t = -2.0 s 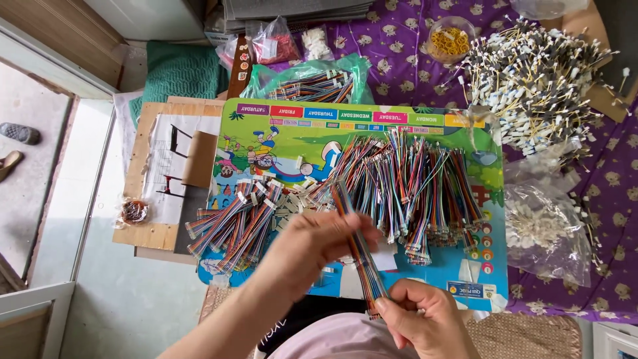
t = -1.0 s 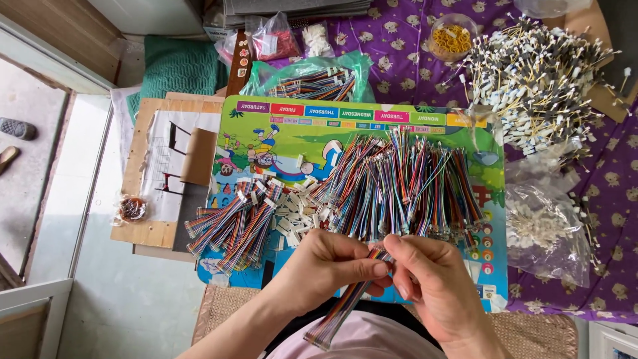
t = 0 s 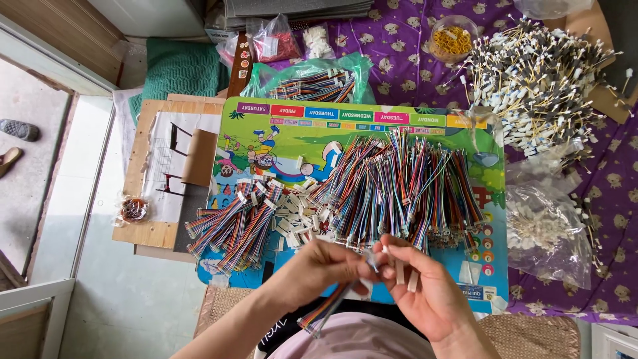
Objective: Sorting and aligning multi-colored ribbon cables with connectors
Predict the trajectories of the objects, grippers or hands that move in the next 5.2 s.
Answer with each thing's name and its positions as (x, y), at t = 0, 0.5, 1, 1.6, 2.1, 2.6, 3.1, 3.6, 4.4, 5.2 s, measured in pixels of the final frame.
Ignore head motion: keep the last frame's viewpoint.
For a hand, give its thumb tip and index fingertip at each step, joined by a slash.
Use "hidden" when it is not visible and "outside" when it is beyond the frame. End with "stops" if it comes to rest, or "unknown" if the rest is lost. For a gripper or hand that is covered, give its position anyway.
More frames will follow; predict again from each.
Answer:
multi-colored ribbon cable: (337, 295) (317, 306) (324, 303) (309, 305) (309, 304) (305, 301) (307, 299) (306, 293) (259, 235) (274, 243)
small white plastic connector: (400, 272) hidden hidden (384, 295) (383, 298) (378, 294) (377, 282) (366, 289) hidden hidden
left hand: (366, 272)/(373, 276) (362, 298)/(361, 308) (370, 293)/(371, 305) (364, 316)/(359, 323) (366, 314)/(359, 324) (361, 311)/(353, 316) (368, 297)/(355, 309) (354, 296)/(339, 311) (279, 211)/(280, 210) (397, 257)/(408, 256)
right hand: (391, 249)/(383, 242) (378, 278)/(356, 266) (382, 290)/(374, 281) (390, 300)/(374, 289) (392, 303)/(381, 292) (380, 297)/(374, 291) (377, 285)/(372, 284) (366, 292)/(361, 293) (418, 239)/(414, 247) (393, 284)/(394, 301)

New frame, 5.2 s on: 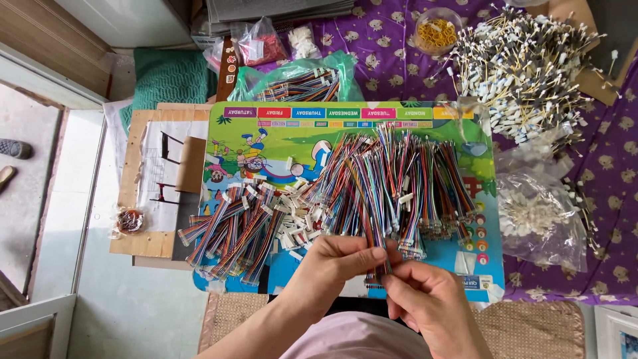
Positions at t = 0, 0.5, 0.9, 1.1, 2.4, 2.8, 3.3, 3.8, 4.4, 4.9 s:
multi-colored ribbon cable: (373, 231) (352, 249) (341, 297) (346, 300) (318, 308) (311, 301) (303, 297) (302, 297) (302, 292) (306, 287)
small white plastic connector: hidden hidden hidden hidden hidden hidden (374, 291) (371, 287) (368, 287) (371, 275)
left hand: (383, 252)/(395, 250) (337, 191)/(353, 188) (389, 261)/(368, 284) (382, 270)/(380, 278) (365, 300)/(364, 312) (363, 290)/(364, 302) (353, 303)/(348, 313) (354, 302)/(344, 310) (356, 294)/(350, 301) (351, 283)/(348, 299)
right hand: (384, 279)/(386, 295) (373, 305)/(384, 326) (388, 237)/(379, 247) (388, 242)/(379, 241) (379, 276)/(371, 267) (369, 297)/(359, 285) (380, 296)/(367, 288) (374, 294)/(369, 289) (367, 291)/(363, 293) (373, 280)/(371, 278)

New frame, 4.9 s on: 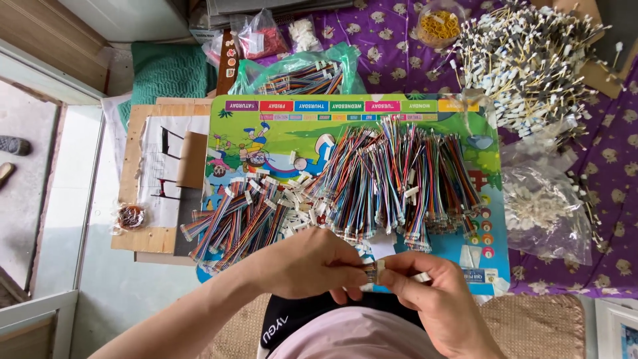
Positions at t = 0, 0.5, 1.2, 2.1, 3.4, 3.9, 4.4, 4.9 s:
multi-colored ribbon cable: (314, 283) (315, 292) (323, 301) (334, 310) (306, 287) (304, 270) (312, 303) (322, 296)
small white plastic connector: (380, 270) (373, 278) (370, 290) (372, 292) (362, 278) (365, 267) (368, 264) (369, 262)
left hand: (362, 278)/(358, 295) (363, 279)/(353, 302) (345, 275)/(333, 287) (353, 282)/(335, 293) (348, 287)/(332, 298) (354, 284)/(351, 258) (350, 267)/(343, 283) (351, 265)/(351, 266)
right hand: (381, 276)/(379, 273) (374, 281)/(372, 282) (374, 294)/(373, 290) (370, 293)/(369, 292) (366, 279)/(361, 273) (369, 269)/(366, 265) (371, 270)/(365, 278) (371, 269)/(366, 276)

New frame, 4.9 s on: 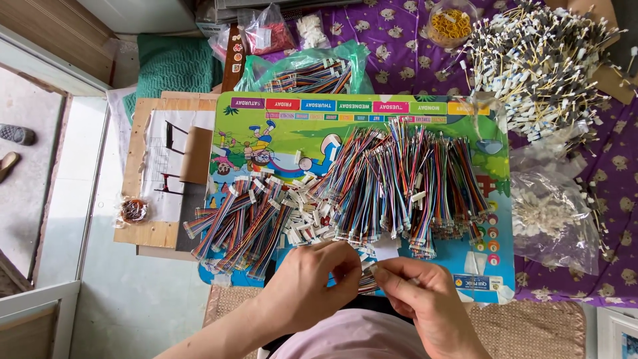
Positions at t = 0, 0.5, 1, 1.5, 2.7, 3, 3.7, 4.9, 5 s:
multi-colored ribbon cable: (324, 301) (330, 300) (333, 301) (336, 303) (266, 234) stops
multi-colored ribbon cable: hidden hidden hidden hidden (459, 181) (393, 210) (357, 286) (347, 304) (346, 302)
small white plastic connector: (373, 268) (382, 264) (385, 264) (386, 266) (261, 195) stops
left hand: (354, 270)/(354, 271) (357, 268)/(356, 270) (360, 267)/(358, 268) (361, 270)/(360, 272) (388, 245)/(393, 224) (408, 248)/(386, 267) (398, 259)/(392, 273) (386, 274)/(388, 281) (385, 272)/(389, 281)
right hand: (374, 274)/(369, 280) (390, 268)/(379, 266) (392, 268)/(382, 262) (391, 269)/(384, 271) (470, 235)/(459, 238) (398, 267)/(394, 279) (407, 228)/(383, 236) (400, 242)/(378, 259) (399, 243)/(386, 268)

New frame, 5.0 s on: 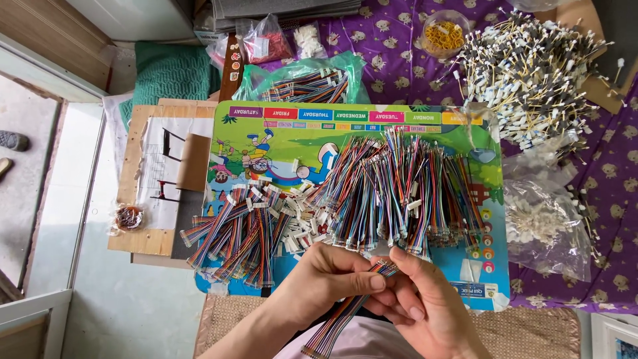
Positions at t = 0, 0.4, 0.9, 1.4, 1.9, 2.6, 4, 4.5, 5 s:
multi-colored ribbon cable: (345, 312) (345, 308) (344, 298) (330, 304) (316, 299) (308, 309) (312, 308) (317, 308) (312, 313)
small white plastic connector: hidden hidden hidden (379, 276) (380, 285) (380, 298) (378, 308) stops
left hand: (383, 282)/(387, 290) (384, 279)/(385, 288) (376, 265)/(380, 277) (374, 297)/(375, 307) (370, 305)/(371, 314) (361, 312)/(362, 324) (363, 319)/(355, 328) (370, 319)/(361, 324) (367, 320)/(360, 330)
right hand: (397, 252)/(384, 277) (396, 251)/(387, 282) (405, 247)/(389, 228) (380, 280)/(367, 275) (380, 301)/(375, 275) (389, 303)/(375, 293) (383, 312)/(377, 301) (393, 306)/(386, 293) (391, 312)/(381, 302)

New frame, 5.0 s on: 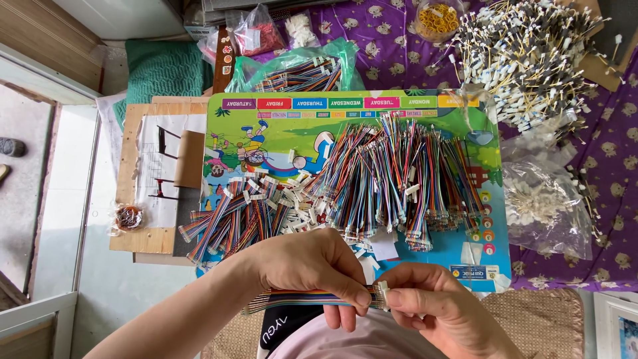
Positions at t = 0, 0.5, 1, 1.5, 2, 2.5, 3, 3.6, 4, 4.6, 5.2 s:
multi-colored ribbon cable: (311, 298) (308, 303) (307, 302) (310, 296) (313, 288) (251, 233) (278, 237) stops
multi-colored ribbon cable: hidden hidden hidden hidden hidden hidden (393, 219) (361, 252) (369, 303) (364, 306) (349, 301)
small white plastic connector: (384, 292) (380, 299) (375, 294) (369, 294) (373, 280) (281, 200) hidden hidden hidden hidden hidden
left hand: (368, 304)/(362, 315) (365, 310)/(355, 320) (364, 305)/(352, 315) (357, 297)/(345, 317) (359, 286)/(343, 302) (278, 205)/(280, 201) (411, 273)/(407, 295) (375, 203)/(382, 216) (405, 272)/(405, 279) (406, 276)/(410, 281) (402, 269)/(406, 276)
right hand: (393, 297)/(383, 287) (387, 301)/(377, 292) (374, 295)/(369, 293) (367, 295)/(365, 293) (376, 285)/(374, 275) (421, 238)/(428, 246) (407, 275)/(393, 280) (391, 287)/(374, 291) (409, 231)/(382, 239) (402, 240)/(386, 240) (406, 242)/(386, 241)

